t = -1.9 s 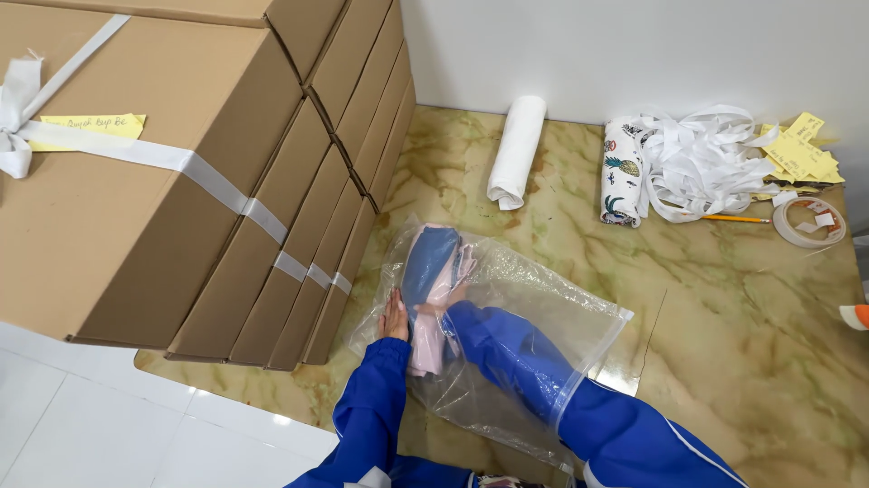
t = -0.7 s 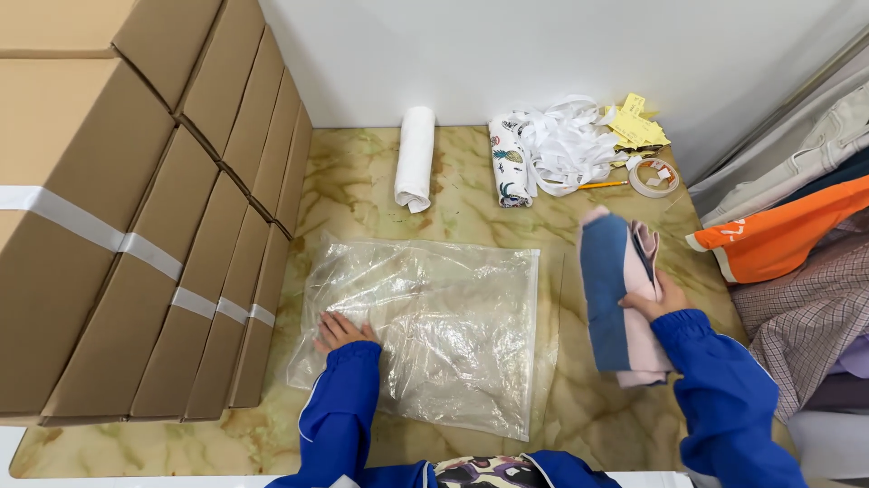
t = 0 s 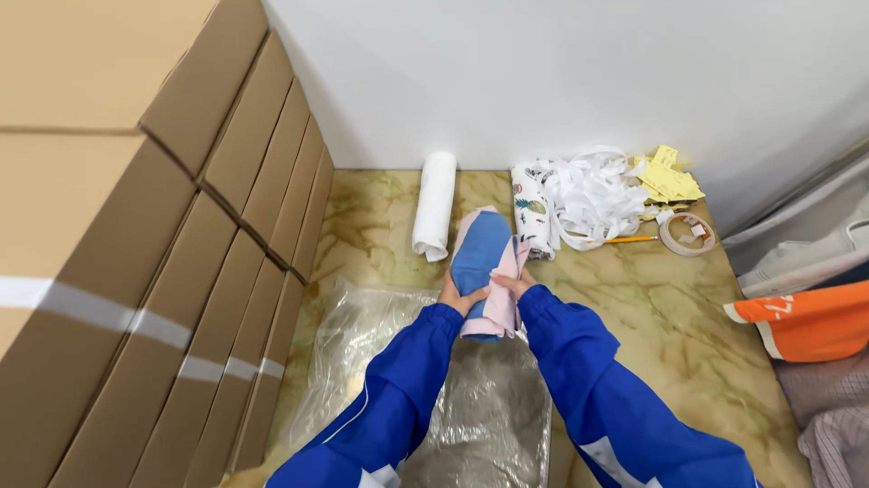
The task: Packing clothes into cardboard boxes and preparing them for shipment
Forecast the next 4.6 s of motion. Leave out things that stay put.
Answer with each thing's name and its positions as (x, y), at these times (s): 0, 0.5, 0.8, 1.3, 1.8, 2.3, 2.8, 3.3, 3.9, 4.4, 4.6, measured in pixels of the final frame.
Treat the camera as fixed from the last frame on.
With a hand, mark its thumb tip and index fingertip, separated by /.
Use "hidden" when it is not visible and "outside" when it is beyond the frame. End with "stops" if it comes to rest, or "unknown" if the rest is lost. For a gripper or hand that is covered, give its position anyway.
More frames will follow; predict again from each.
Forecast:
rolled pink and blue garment: (486, 271) (481, 212) (476, 211) (501, 212) (496, 220) stops
clear plastic zip bag: (421, 400) (421, 400) (421, 400) (421, 400) (425, 397) (456, 372) (446, 402) (456, 401) (460, 411) (469, 381) (462, 394)
rolled white cloth: (434, 205) (434, 205) (433, 203) (461, 205) (454, 216) stops
left hand: (495, 282)/(460, 259) (470, 226)/(456, 217) (445, 229)/(418, 206) (475, 231)/(449, 209) (408, 305)/(392, 280) (423, 368)/(408, 348) (330, 326)/(322, 327) (356, 318)/(355, 312) (373, 340)/(359, 319) (424, 392)/(416, 363) (396, 386)/(382, 362)
right hand: (485, 272)/(505, 258) (486, 273)/(486, 240) (475, 277)/(456, 256) (493, 277)/(481, 256) (541, 354)/(561, 344) (563, 350)/(575, 339) (501, 372)/(509, 342) (492, 359)/(498, 336) (527, 342)/(544, 315) (437, 382)/(432, 356) (495, 377)/(499, 349)

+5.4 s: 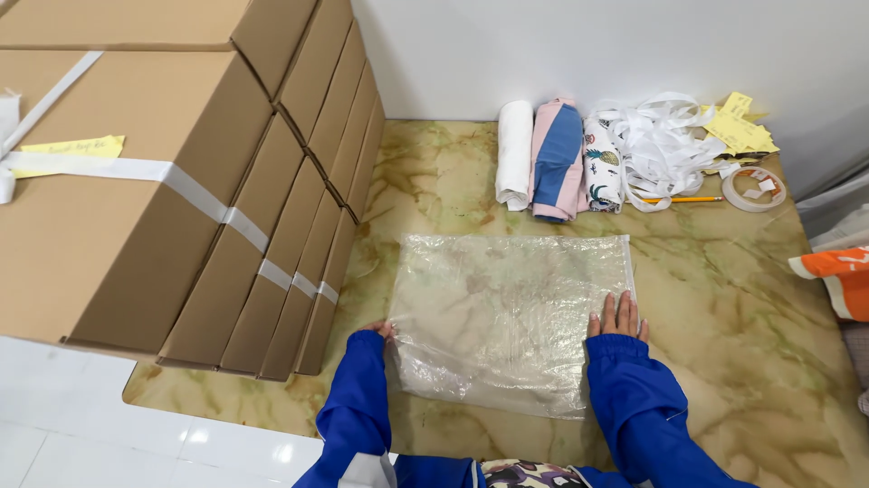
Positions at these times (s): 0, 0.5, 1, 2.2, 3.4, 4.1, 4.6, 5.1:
clear plastic zip bag: (509, 323) (510, 312) (507, 310) (518, 305) (501, 305) (545, 307) (558, 318) (541, 322)
left hand: (392, 306)/(378, 303) (396, 306)/(388, 294) (385, 306)/(377, 287) (403, 326)/(385, 306) (386, 322)/(375, 327) (608, 374)/(602, 368) (496, 311)/(482, 304) (504, 312)/(489, 311)
right hand: (591, 314)/(609, 294) (587, 314)/(605, 294) (588, 314)/(607, 295) (456, 370)/(448, 337) (598, 355)/(602, 340) (618, 318)/(597, 326) (605, 333)/(591, 335) (594, 346)/(606, 345)

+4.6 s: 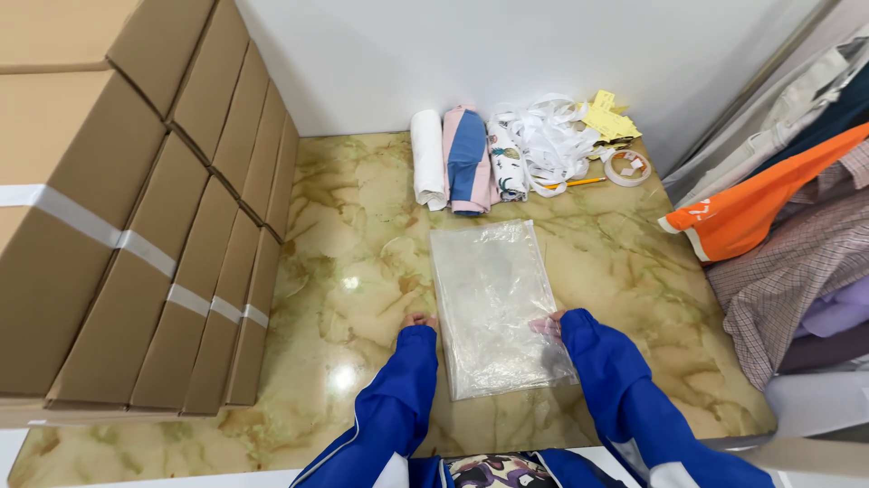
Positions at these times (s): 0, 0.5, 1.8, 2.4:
clear plastic zip bag: (498, 306) (484, 313) (570, 347) (647, 342)
left hand: (441, 310)/(426, 306) (448, 309)/(434, 312) (488, 343)/(479, 335) (492, 329)/(484, 322)
right hand: (541, 312)/(530, 316) (535, 327)/(545, 324) (640, 354)/(652, 354) (598, 357)/(597, 334)

